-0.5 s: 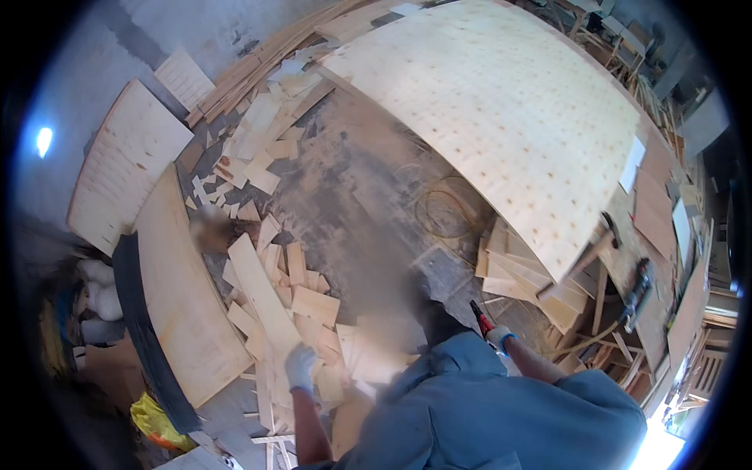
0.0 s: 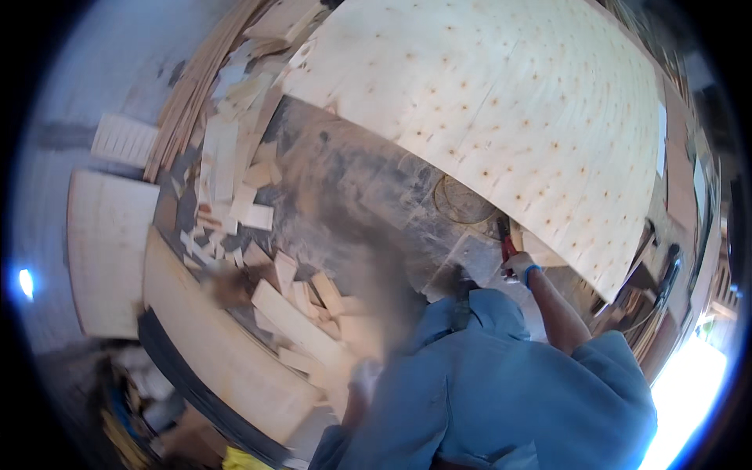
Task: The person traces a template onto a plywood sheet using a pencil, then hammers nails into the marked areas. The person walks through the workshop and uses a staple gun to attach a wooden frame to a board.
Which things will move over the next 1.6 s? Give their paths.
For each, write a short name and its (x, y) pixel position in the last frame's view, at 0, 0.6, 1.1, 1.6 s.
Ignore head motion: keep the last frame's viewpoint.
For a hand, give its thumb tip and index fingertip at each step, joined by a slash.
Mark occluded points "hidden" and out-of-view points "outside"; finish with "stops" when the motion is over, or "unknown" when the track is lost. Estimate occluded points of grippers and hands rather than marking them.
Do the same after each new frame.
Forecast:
red-handled pliers: (506, 241) (442, 253) (399, 208) (354, 136)
left hand: (370, 362)/(374, 365) (317, 61)/(319, 58) (455, 87)/(467, 82) (463, 81)/(476, 78)
right hand: (501, 267)/(503, 265) (426, 266)/(428, 265) (386, 207)/(389, 204) (338, 133)/(342, 126)

